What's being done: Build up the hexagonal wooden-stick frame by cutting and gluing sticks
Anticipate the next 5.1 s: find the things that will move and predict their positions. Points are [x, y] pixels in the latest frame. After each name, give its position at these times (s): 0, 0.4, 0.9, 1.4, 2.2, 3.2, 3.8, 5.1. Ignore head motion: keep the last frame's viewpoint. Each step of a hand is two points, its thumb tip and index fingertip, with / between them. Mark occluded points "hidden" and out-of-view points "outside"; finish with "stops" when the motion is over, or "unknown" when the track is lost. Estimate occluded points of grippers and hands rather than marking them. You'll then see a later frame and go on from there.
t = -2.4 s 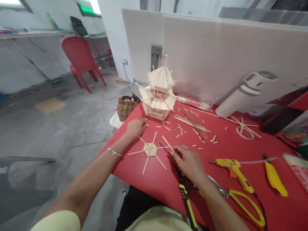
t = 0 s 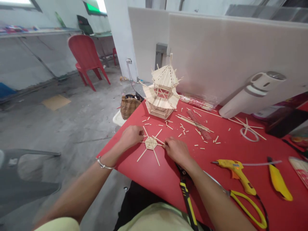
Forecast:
left hand: [140, 137]/[141, 138] [147, 132]/[148, 134] [151, 133]/[151, 136] [152, 133]/[153, 136] [149, 133]/[155, 137] [149, 132]/[155, 137] [149, 133]/[155, 137] [153, 136]/[158, 135]
right hand: [164, 145]/[166, 147] [163, 145]/[164, 146] [164, 142]/[165, 142] [162, 148]/[163, 151] [161, 146]/[162, 147] [160, 142]/[160, 145] stops

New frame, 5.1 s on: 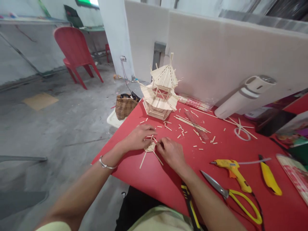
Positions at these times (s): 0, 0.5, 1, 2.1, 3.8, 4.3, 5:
long wooden stick: [157, 142] [167, 147] [185, 142] [183, 121] [194, 134] [193, 136] [177, 134]
black and yellow snips: [186, 191] [186, 191] [190, 182] [178, 167] [183, 165] [184, 168] [193, 181]
left hand: [153, 139]/[158, 137] [166, 148]/[167, 151] [167, 148]/[165, 153] [168, 138]/[162, 142] [175, 146]/[165, 156] [178, 149]/[170, 154] [167, 144]/[162, 151]
right hand: [160, 143]/[160, 145] [171, 150]/[170, 152] [192, 193]/[196, 179] [187, 200]/[174, 165] [187, 184]/[179, 153] [186, 190]/[178, 154] [195, 201]/[191, 170]

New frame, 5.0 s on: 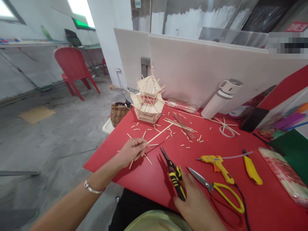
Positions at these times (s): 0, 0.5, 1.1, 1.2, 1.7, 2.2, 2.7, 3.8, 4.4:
long wooden stick: [159, 133] [167, 148] [164, 152] [164, 152] [164, 153] [158, 161] [162, 144] [154, 154] [151, 158]
short wooden stick piece: hidden hidden hidden hidden hidden [151, 161] [147, 139] [147, 142] hidden
left hand: [150, 143]/[147, 150] [155, 155]/[151, 162] [153, 153]/[153, 160] [153, 153]/[153, 160] [153, 152]/[151, 158] [154, 161]/[152, 168] [148, 140]/[148, 143] [133, 151]/[131, 152] [139, 140]/[140, 143]
right hand: [180, 196]/[177, 168] [165, 159]/[159, 152] [158, 155]/[155, 154] [158, 155]/[155, 155] [156, 155]/[155, 154] [156, 160]/[155, 164] [163, 145]/[158, 144] [153, 152]/[152, 156] [147, 148]/[148, 152]

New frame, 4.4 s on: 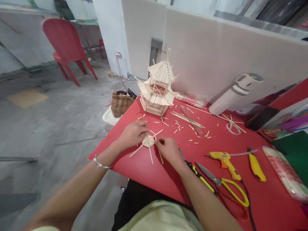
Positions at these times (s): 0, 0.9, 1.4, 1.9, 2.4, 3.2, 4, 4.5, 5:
left hand: [148, 132]/[148, 136] [152, 133]/[155, 136] [149, 134]/[155, 137] [149, 134]/[155, 137] [149, 134]/[155, 137] [149, 134]/[155, 138] [150, 134]/[155, 138] [150, 134]/[155, 138] [156, 140]/[157, 141]

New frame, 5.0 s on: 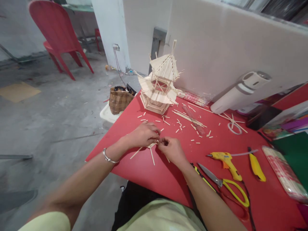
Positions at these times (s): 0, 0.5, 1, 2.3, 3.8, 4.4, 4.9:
hexagonal wooden-stick frame: [150, 144] [159, 146] stops
long wooden stick: [163, 151] [172, 147] [194, 136] [199, 127] [203, 135] [203, 140] [188, 132]
black and yellow snips: [196, 171] [196, 171] [190, 174] [190, 165] [187, 159] [185, 163] [190, 175]
left hand: [158, 140]/[159, 141] [167, 145]/[167, 149] [186, 145]/[179, 146] [189, 139]/[179, 142] [187, 143]/[178, 152] [193, 150]/[183, 155] [182, 145]/[174, 151]
right hand: [160, 143]/[160, 147] [174, 150]/[172, 152] [187, 192]/[195, 173] [194, 189]/[180, 156] [189, 180]/[182, 154] [188, 185]/[183, 151] [195, 196]/[190, 162]

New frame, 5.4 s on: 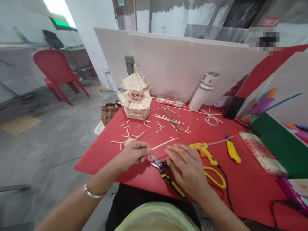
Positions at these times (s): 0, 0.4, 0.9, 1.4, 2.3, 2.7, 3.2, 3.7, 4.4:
long wooden stick: [163, 144] [156, 153] [158, 153] [156, 147] [138, 156] [139, 154] [137, 154] [137, 155] [143, 151]
short wooden stick piece: hidden hidden [143, 155] [142, 140] [140, 140] [140, 140] [140, 140] [140, 140] hidden
left hand: [154, 150]/[150, 157] [151, 158]/[150, 162] [146, 155]/[144, 163] [143, 139]/[142, 142] [124, 154]/[122, 157] [125, 147]/[127, 150] [135, 141]/[139, 145] [135, 141]/[140, 144] [147, 141]/[148, 144]
right hand: [168, 162]/[163, 152] [155, 155]/[154, 154] [158, 153]/[156, 152] [156, 147]/[157, 149] [134, 149]/[138, 157] [136, 146]/[140, 155] [136, 147]/[138, 153] [138, 149]/[138, 153] [165, 159]/[163, 157]

